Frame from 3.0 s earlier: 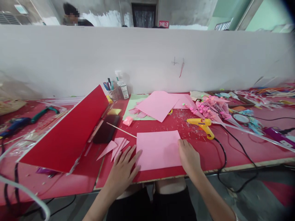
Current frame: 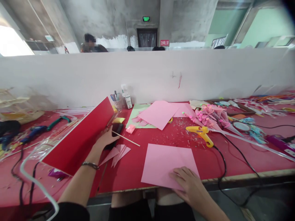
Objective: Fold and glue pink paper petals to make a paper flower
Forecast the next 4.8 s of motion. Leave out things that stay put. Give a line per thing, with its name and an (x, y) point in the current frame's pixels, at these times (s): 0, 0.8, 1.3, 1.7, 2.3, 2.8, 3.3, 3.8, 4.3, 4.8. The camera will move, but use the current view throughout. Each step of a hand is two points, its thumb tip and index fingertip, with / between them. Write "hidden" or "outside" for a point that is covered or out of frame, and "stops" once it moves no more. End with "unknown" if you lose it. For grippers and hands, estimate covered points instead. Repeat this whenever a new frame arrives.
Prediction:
pink paper sheet: (170, 166) (168, 164) (166, 184) (152, 179) (157, 177) (165, 171) (160, 155) (153, 157) (155, 151) (156, 164)
left hand: (119, 135)/(112, 125) (156, 166)/(157, 164) (155, 166)/(148, 176) (134, 167)/(125, 179) (149, 155)/(148, 158) (137, 149)/(135, 153) (144, 155)/(145, 158) (160, 167)/(156, 162) (140, 144)/(141, 148) (123, 140)/(118, 150)
right hand: (174, 186)/(168, 175) (181, 161)/(178, 163) (164, 161)/(164, 165) (192, 148)/(191, 152) (160, 156)/(164, 159) (171, 152)/(172, 157) (179, 139)/(179, 139) (150, 179)/(155, 161) (170, 147)/(167, 150) (189, 136)/(192, 141)

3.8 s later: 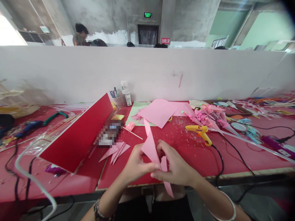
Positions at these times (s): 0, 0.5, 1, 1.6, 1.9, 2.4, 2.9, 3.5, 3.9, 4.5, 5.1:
pink paper sheet: (154, 153) (156, 148) (157, 161) (157, 164) (157, 165) (158, 165) (157, 165) (157, 162) (157, 156) (148, 156) (138, 155)
pink paper half sheet: hidden hidden hidden hidden hidden hidden hidden hidden hidden (183, 159) (173, 128)
left hand: (162, 164)/(157, 159) (142, 141)/(142, 145) (123, 137)/(118, 146) (151, 144)/(153, 140) (153, 142)/(155, 137) (153, 143)/(155, 138) (154, 154)/(158, 145) (154, 150)/(157, 141) (154, 163)/(158, 152) unknown
right hand: (151, 175)/(157, 158) (172, 144)/(168, 148) (190, 134)/(192, 140) (185, 144)/(185, 141) (185, 152)/(186, 144) (186, 155)/(183, 153) (187, 161)/(188, 149) (191, 165)/(187, 160) (189, 161)/(186, 155) (198, 170)/(193, 169) (190, 138)/(183, 136)

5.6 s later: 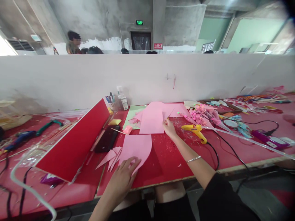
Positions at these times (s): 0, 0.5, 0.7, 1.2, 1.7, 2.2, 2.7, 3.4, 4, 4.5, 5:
pink paper sheet: (136, 152) (145, 149) (151, 151) (154, 150) (155, 153) (154, 154) (158, 157) (158, 156) (156, 155) (155, 165) (155, 160)
left hand: (134, 171)/(140, 160) (143, 159)/(146, 151) (149, 152)/(151, 151) (152, 152)/(153, 153) (151, 159)/(155, 160) (153, 164)/(157, 160) (156, 169)/(156, 177) (156, 168)/(158, 171) (154, 166)/(155, 172) (154, 161)/(155, 156) (154, 156)/(156, 155)
right hand: (163, 122)/(162, 119) (154, 159)/(154, 134) (157, 156)/(155, 141) (157, 154)/(157, 143) (157, 156)/(156, 147) (156, 159)/(154, 151) (165, 144)/(161, 147) (165, 144)/(162, 149) (165, 145)/(162, 152) (163, 150)/(166, 161) (158, 155)/(158, 155)

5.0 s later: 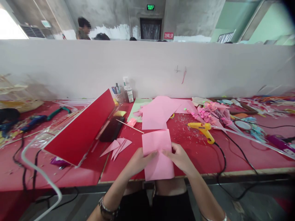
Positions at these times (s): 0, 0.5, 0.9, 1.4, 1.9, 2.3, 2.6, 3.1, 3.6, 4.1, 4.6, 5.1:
pink paper sheet: (158, 155) (157, 155) (158, 156) (157, 159) (154, 157) (157, 153) (163, 160) (163, 159) (160, 158) (161, 158) stops
left hand: (157, 151)/(159, 150) (155, 148)/(155, 152) (156, 150)/(157, 150) (156, 152)/(158, 149) (152, 150)/(153, 146) (150, 150)/(149, 158) (143, 151)/(143, 150) (161, 161)/(162, 149) (154, 165)/(152, 144) stops
right hand: (162, 150)/(161, 150) (164, 145)/(169, 154) (165, 146)/(170, 155) (163, 147)/(170, 157) (163, 148)/(165, 156) (166, 144)/(168, 151) (166, 147)/(170, 152) (161, 146)/(165, 147) (168, 144)/(170, 146) (158, 151)/(152, 145) (167, 151)/(162, 145) (180, 154)/(177, 150)

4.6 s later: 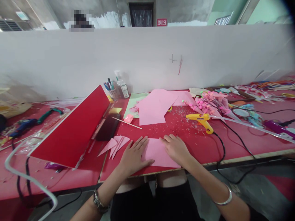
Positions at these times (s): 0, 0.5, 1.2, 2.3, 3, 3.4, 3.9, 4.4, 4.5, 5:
pink paper sheet: (161, 152) (162, 152) (168, 158) (164, 161) (165, 157) (167, 155) (168, 161) (161, 156) (161, 156) (164, 152)
left hand: (153, 161)/(149, 140) (153, 160)/(148, 139) (155, 145)/(152, 149) (148, 146)/(142, 157) (146, 142)/(145, 146) (149, 145)/(150, 143) (158, 146)/(154, 154) (149, 146)/(145, 155) (151, 146)/(149, 151) (143, 138)/(143, 143)
right hand: (166, 145)/(160, 139) (179, 146)/(176, 142) (166, 141)/(165, 142) (177, 137)/(174, 137) (168, 141)/(171, 146) (172, 141)/(174, 145) (166, 144)/(166, 147) (175, 134)/(172, 134) (170, 139)/(168, 141) (170, 136)/(171, 141)

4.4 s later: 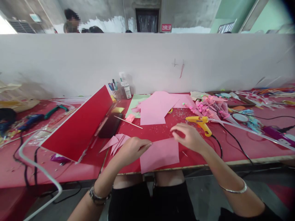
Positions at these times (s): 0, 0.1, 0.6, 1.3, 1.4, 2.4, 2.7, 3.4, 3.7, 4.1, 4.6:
pink paper sheet: (159, 154) (160, 155) (163, 151) (154, 137) (155, 136) (153, 146) (153, 136) (159, 147) (159, 149) (158, 150) (146, 148)
left hand: (149, 145)/(144, 153) (151, 144)/(148, 149) (144, 137)/(143, 141) (149, 140)/(147, 148) (151, 142)/(149, 148) (156, 148)/(153, 151) (141, 137)/(139, 144) (148, 141)/(148, 137) (153, 140)/(154, 132) (154, 140)/(155, 131) (153, 154)/(155, 141)
right hand: (175, 134)/(172, 135) (169, 139)/(168, 141) (169, 136)/(170, 141) (165, 135)/(166, 128) (155, 146)/(158, 135) (154, 153)/(154, 148) (171, 130)/(171, 134) (175, 135)/(175, 128) (176, 141)/(175, 134) (178, 144)/(176, 138) (180, 147)/(185, 134)

